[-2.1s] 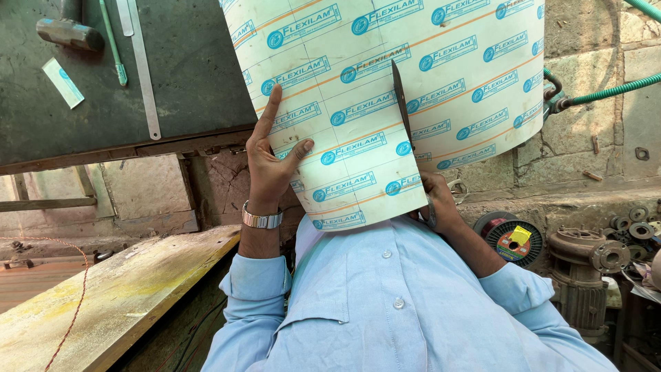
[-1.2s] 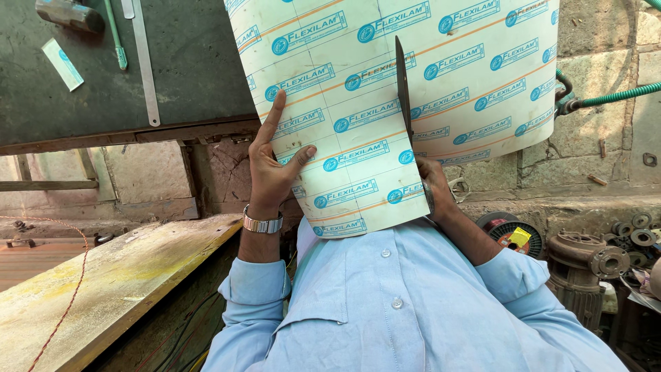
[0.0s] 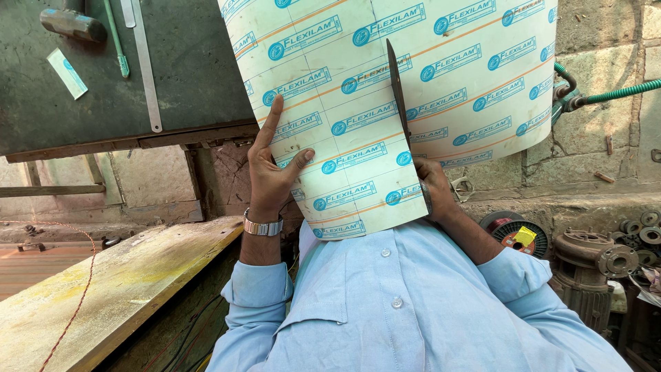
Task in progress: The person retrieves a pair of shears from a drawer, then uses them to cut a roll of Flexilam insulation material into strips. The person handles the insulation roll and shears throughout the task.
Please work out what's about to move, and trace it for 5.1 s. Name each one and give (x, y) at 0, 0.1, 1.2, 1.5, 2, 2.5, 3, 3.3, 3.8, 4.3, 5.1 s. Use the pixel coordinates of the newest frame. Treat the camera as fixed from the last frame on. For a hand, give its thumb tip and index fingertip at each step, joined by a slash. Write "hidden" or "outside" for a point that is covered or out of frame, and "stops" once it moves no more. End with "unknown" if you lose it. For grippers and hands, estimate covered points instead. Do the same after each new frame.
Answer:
large metal shears: (406, 127) (406, 127) (405, 128) (402, 116) (401, 115) (403, 113) (403, 109) (400, 111) stops
left hand: (317, 155)/(281, 101) (316, 155)/(281, 101) (316, 157)/(281, 103) (318, 163)/(284, 109) (319, 165)/(284, 111) (305, 144)/(287, 106) (296, 110)/(277, 64) (298, 122)/(276, 77) stops
right hand: (399, 177)/(394, 171) (400, 177)/(394, 171) (398, 178)/(394, 169) (396, 168)/(392, 159) (397, 169)/(387, 163) (399, 160)/(390, 160) (397, 157)/(389, 155) (391, 164)/(387, 154) stops

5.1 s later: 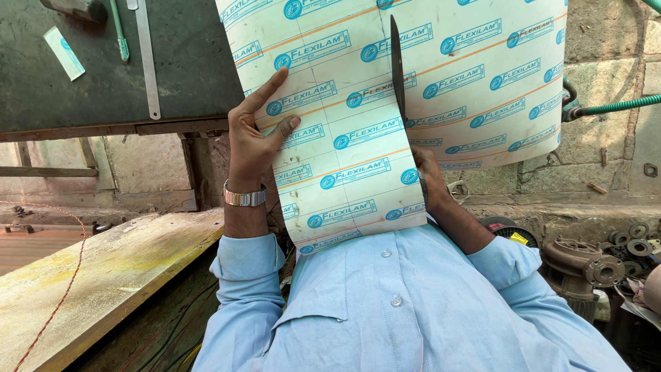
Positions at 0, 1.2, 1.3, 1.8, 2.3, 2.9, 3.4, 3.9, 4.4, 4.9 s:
white Flexilam insulation sheet: (385, 109) (388, 107) (388, 107) (388, 107) (387, 108) (384, 101) (386, 87) stops
large metal shears: (403, 114) (403, 111) (403, 111) (403, 112) (402, 113) (403, 123) (411, 125) stops
left hand: (301, 122)/(282, 76) (305, 123)/(275, 65) (305, 123)/(275, 65) (306, 125)/(276, 67) (306, 125)/(275, 69) (308, 132)/(282, 78) (313, 133)/(288, 81) stops

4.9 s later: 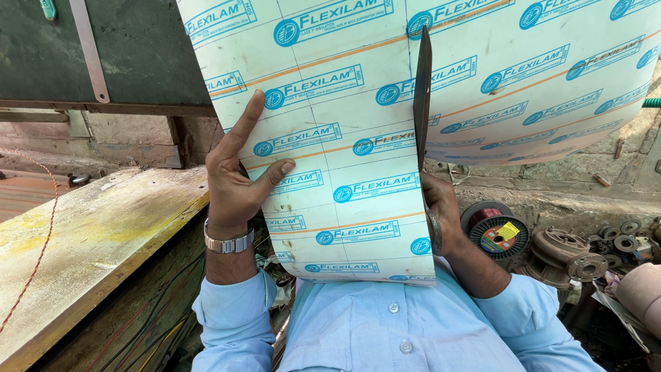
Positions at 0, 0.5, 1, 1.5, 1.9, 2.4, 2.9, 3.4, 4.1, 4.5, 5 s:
large metal shears: (420, 144) (422, 143) (421, 144) (422, 143) (422, 144) (421, 143) (425, 128) (425, 129) (421, 128) stops
right hand: (397, 213)/(390, 188) (396, 213)/(390, 188) (395, 214)/(390, 191) (395, 214)/(390, 193) (394, 216)/(391, 193) (395, 212)/(392, 189) (395, 205)/(391, 175) (400, 207)/(392, 174) (397, 202)/(389, 174) (397, 197)/(388, 171) (396, 195)/(389, 174)

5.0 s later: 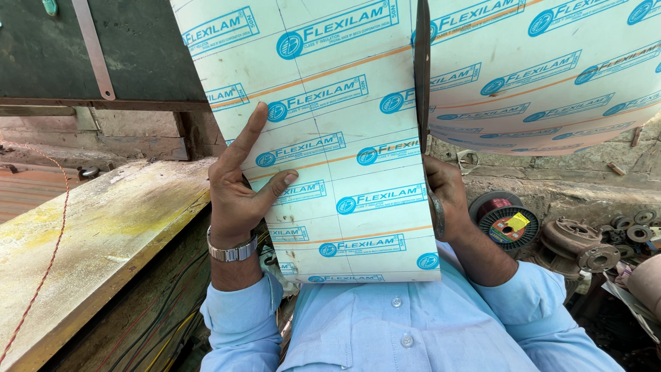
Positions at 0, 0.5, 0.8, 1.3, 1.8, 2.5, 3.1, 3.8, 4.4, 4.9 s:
white Flexilam insulation sheet: (401, 116) (402, 116) (402, 116) (400, 114) (399, 119) (400, 120) (407, 114) (406, 85) (398, 78) (397, 94)
large metal shears: (423, 122) (424, 121) (423, 121) (421, 120) (422, 104) (421, 102) (427, 97) (438, 103) (437, 92) (436, 104)
left hand: (296, 177)/(264, 113) (299, 177)/(265, 113) (299, 177)/(266, 114) (298, 177)/(265, 112) (300, 181)/(269, 116) (303, 184)/(273, 121) (281, 174)/(231, 89) (294, 100)/(258, 5) (294, 119)/(250, 31) (294, 125)/(244, 43)
right hand: (401, 192)/(393, 170) (398, 192)/(391, 169) (399, 188)/(393, 168) (402, 184)/(393, 172) (408, 171)/(398, 159) (404, 175)/(393, 158) (413, 166)/(402, 162) (407, 172)/(399, 155) (402, 178)/(401, 152) (400, 188)/(400, 159)

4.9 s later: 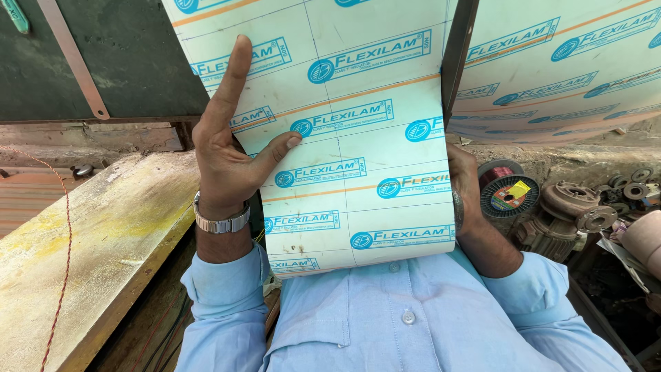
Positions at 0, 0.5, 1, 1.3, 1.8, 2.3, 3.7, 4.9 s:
left hand: (300, 139)/(242, 63) (300, 142)/(243, 70) (299, 143)/(242, 71) (300, 145)/(243, 73) (301, 146)/(243, 73) (301, 146)/(243, 76) stops
right hand: (414, 193)/(410, 160) (416, 195)/(411, 161) (415, 195)/(411, 161) (414, 193)/(408, 162) (413, 190)/(407, 163) (413, 185)/(407, 164) (409, 185)/(407, 155) (406, 179)/(405, 158)

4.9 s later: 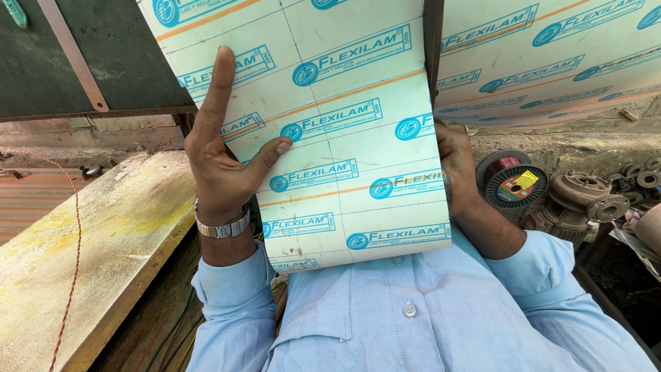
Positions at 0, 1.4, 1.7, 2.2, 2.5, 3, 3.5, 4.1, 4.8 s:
large metal shears: (433, 83) (445, 88) (444, 87) (443, 86) (440, 84) (439, 85) (442, 80) (442, 79) (441, 74)
left hand: (293, 142)/(226, 70) (295, 158)/(223, 84) (295, 159)/(224, 86) (290, 161)/(226, 88) (291, 162)/(227, 88) (292, 163)/(228, 91) (286, 171)/(229, 82) (290, 171)/(237, 80) (294, 170)/(242, 77)
right hand: (401, 169)/(401, 149) (420, 160)/(412, 140) (412, 150)/(413, 139) (412, 163)/(410, 141) (411, 164)/(406, 140) (415, 173)/(402, 142) (410, 165)/(402, 139) (408, 160)/(404, 140) (406, 159)/(403, 142)

